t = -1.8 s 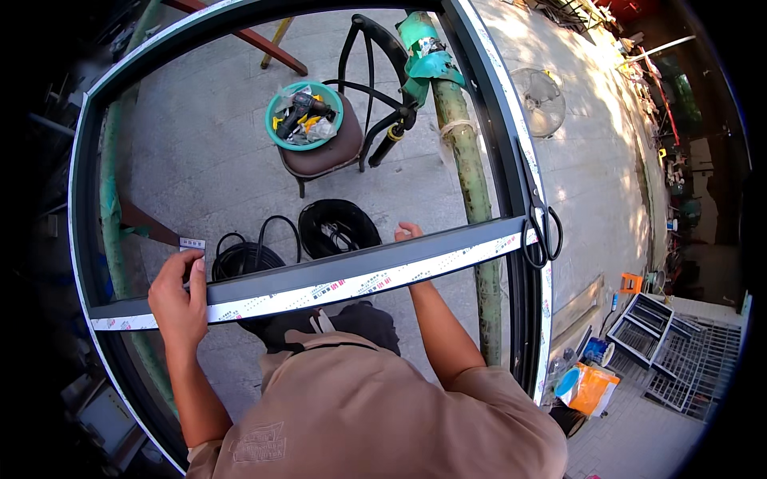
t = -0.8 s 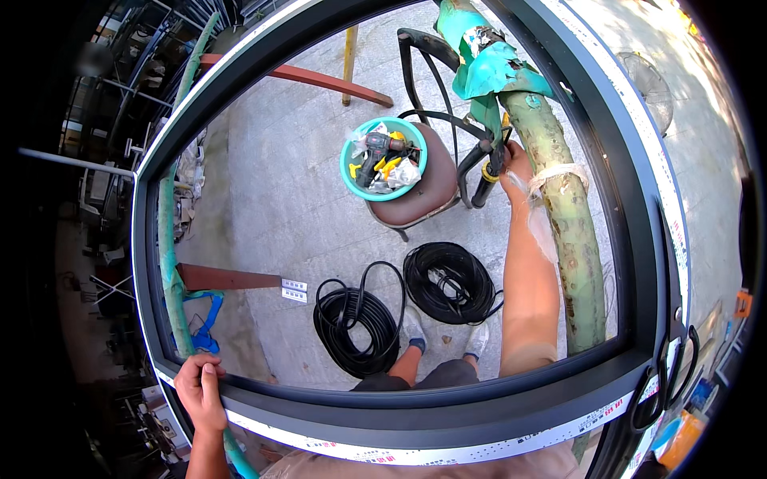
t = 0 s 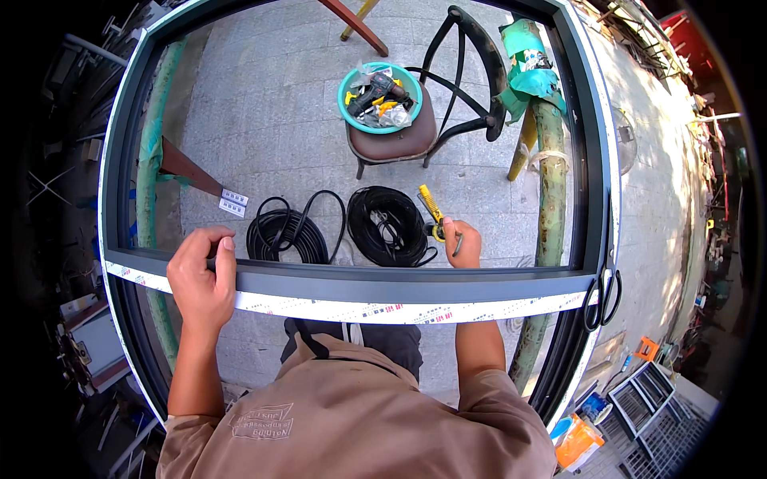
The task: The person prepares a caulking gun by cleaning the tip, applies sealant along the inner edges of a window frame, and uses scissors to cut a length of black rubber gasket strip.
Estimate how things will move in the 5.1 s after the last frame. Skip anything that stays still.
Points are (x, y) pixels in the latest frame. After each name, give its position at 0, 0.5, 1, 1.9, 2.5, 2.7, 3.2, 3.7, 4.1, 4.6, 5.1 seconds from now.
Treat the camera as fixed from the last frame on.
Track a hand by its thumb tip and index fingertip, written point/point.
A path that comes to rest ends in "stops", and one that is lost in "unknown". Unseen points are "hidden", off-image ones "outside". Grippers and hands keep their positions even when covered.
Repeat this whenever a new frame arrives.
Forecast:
black and yellow caulking gun: (439, 229) (372, 306) (274, 340) (264, 358) (265, 451) (214, 461) (187, 409) (204, 398) (251, 408) (273, 410) (293, 422)
small black plug of dried sealant: hidden hidden hidden hidden hidden hidden hidden (176, 309) (220, 389) (276, 367) (319, 370)
left hand: (225, 240)/(226, 238) (176, 322)/(181, 298) (278, 306)/(286, 303) (261, 298)/(289, 285) (192, 365)/(207, 345) (140, 395)/(143, 370) (121, 429)/(109, 401) (246, 381)/(217, 348) (297, 385)/(276, 348) (321, 380)/(301, 341) (336, 399)/(330, 370)
right hand: (448, 222)/(449, 237) (405, 282)/(402, 267) (319, 319)/(346, 315) (314, 434)/(347, 384) (725, 347)/(677, 368) (668, 363)/(606, 375) (397, 320)/(386, 346) (258, 430)/(219, 395) (244, 412)/(221, 383) (274, 375)/(277, 352) (315, 378)/(313, 359)

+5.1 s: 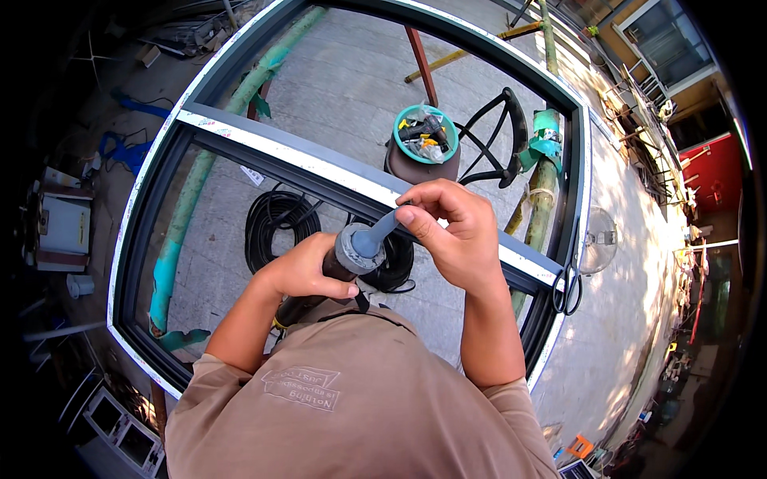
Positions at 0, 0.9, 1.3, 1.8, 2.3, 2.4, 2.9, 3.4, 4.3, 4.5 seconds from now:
black and yellow caulking gun: (345, 261) (341, 279) (343, 280) (343, 280) (341, 286) (342, 286) (343, 288) (344, 289) (345, 284) (345, 281)
small black plug of dried sealant: (406, 207) (403, 223) (407, 226) (408, 226) (411, 226) (412, 225) (422, 231) (445, 243) (425, 262) (436, 275)
left hand: (354, 295)/(356, 271) (331, 310)/(366, 289) (333, 313)/(368, 291) (332, 311)/(366, 291) (326, 316)/(365, 295) (326, 314)/(364, 295) (328, 315)/(368, 293) (330, 314)/(369, 294) (335, 305)/(371, 288) (336, 301)/(372, 284)
right hand: (404, 209)/(404, 201) (397, 234)/(396, 217) (413, 222)/(404, 221) (421, 220)/(409, 219) (424, 220)/(405, 222) (424, 222)/(403, 223) (432, 232)/(409, 227) (452, 243)/(430, 241) (432, 263)/(414, 266) (442, 274)/(423, 278)

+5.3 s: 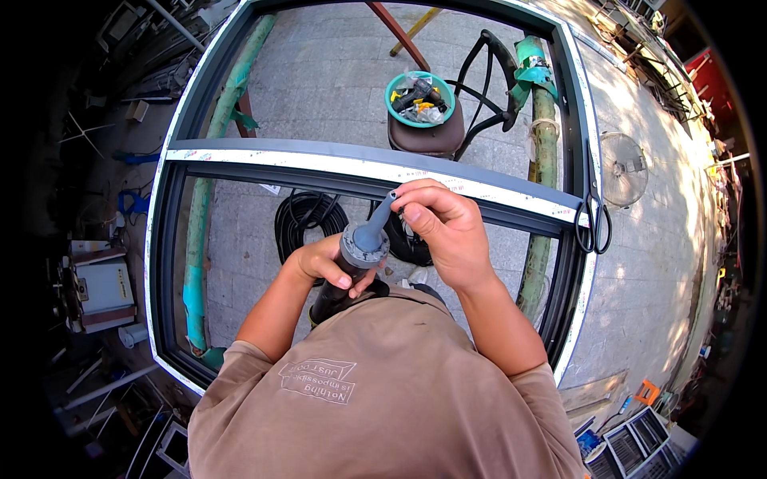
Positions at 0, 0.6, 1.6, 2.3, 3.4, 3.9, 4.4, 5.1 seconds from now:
black and yellow caulking gun: (352, 266) (360, 263) (420, 262) (421, 271) (383, 251) (387, 255) (408, 281) (405, 271)
small black plug of dried sealant: (401, 216) (535, 196) (624, 328) hidden hidden hidden hidden hidden
left hand: (344, 288)/(380, 267) (353, 287)/(389, 265) (398, 279)/(435, 274) (403, 293)/(437, 280) (357, 270)/(394, 269) (369, 272)/(405, 263) (386, 296)/(421, 289) (384, 286)/(418, 277)
right hand: (404, 211)/(393, 209) (540, 199)/(537, 187) (632, 339)/(638, 340) (631, 369)/(632, 359) (570, 407)/(569, 397) outside (449, 462)/(460, 460) (439, 468)/(460, 462)

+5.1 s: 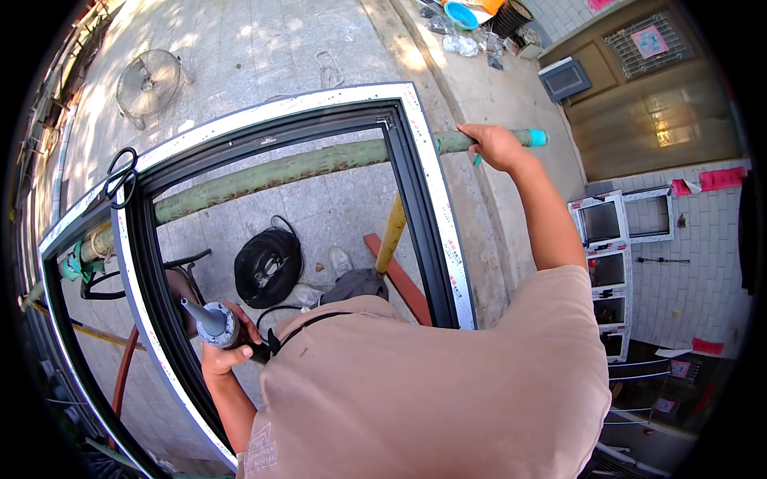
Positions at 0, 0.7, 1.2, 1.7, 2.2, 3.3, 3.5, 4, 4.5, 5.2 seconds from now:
black and yellow caulking gun: (235, 338) (238, 336) (222, 318) (246, 321) (250, 364) (249, 359) (231, 358) (212, 308) (241, 279) (136, 263)
left hand: (253, 353)/(240, 316) (254, 343)/(242, 310) (241, 317)/(229, 298) (268, 334)/(257, 318) (271, 368)/(257, 355) (271, 362)/(252, 342) (251, 352)/(230, 331) (210, 321)/(197, 283) (172, 298)/(172, 248) unknown
right hand: (475, 148)/(459, 128) (473, 147)/(475, 131) (464, 153)/(464, 160) (261, 203)/(243, 170) (134, 193)/(131, 166) (111, 161)/(110, 138) (175, 176)/(180, 178) (262, 232)/(268, 234) (311, 310)/(312, 268) (282, 302)/(284, 245)

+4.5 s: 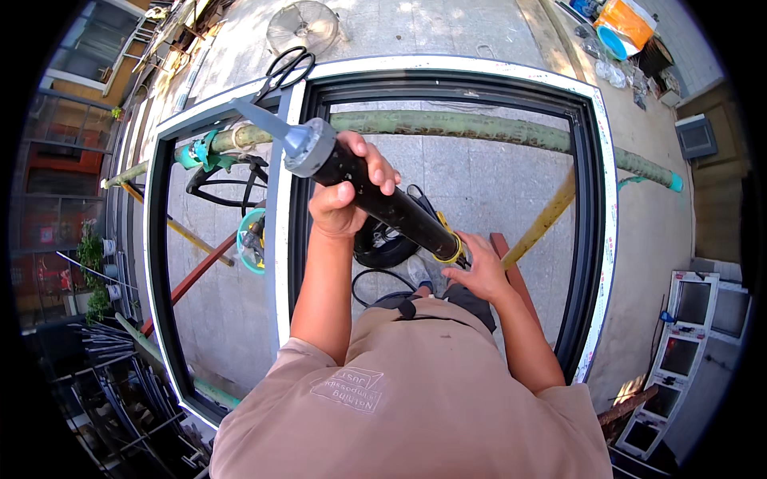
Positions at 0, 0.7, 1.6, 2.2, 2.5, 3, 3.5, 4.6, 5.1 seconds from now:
black and yellow caulking gun: (401, 213) (298, 154) (482, 213) (481, 209) (460, 199) (444, 184) (455, 165) (481, 116) (473, 154)
left hand: (343, 193)/(359, 147) (95, 171)/(117, 141) (338, 131)/(383, 114) (385, 116)/(397, 123) (368, 124)/(384, 118) (353, 115)/(372, 112) (348, 97)/(370, 100) (341, 75)/(376, 75) (346, 91)/(376, 91)
right hand: (445, 273)/(459, 233) (439, 248)/(456, 195) (596, 284)/(592, 266) (595, 258)/(584, 242) (586, 251)/(572, 236) (580, 246)/(567, 230) (599, 225)/(596, 214) (624, 195)/(629, 158) (593, 226)/(599, 202)

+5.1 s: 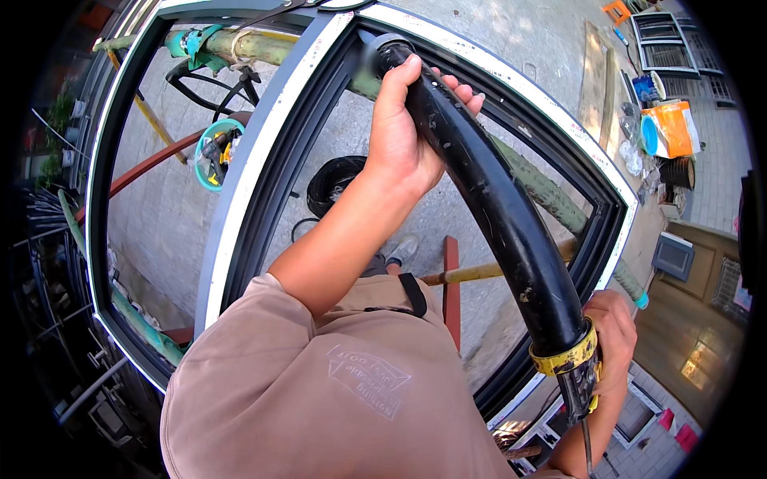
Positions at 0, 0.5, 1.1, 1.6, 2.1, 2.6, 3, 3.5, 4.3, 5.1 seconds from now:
black and yellow caulking gun: (509, 216) (466, 230) (461, 229) (459, 229) (436, 231) (415, 223) (417, 221) (468, 228) (470, 258) (504, 293)
left hand: (405, 56)/(439, 75) (394, 74)/(420, 85) (392, 77)/(417, 86) (392, 76)/(418, 85) (380, 88)/(411, 88) (373, 103)/(403, 97) (376, 111)/(405, 103) (451, 95)/(489, 91) (447, 70)/(480, 77) (523, 118)/(547, 125)
right hand: (569, 333)/(586, 319) (532, 339)/(545, 323) (524, 338)/(539, 324) (521, 339)/(535, 323) (507, 355)/(503, 312) (475, 363)/(474, 313) (478, 362)/(476, 317) (494, 381)/(503, 342) (513, 378)/(508, 350) (517, 398)/(529, 381)

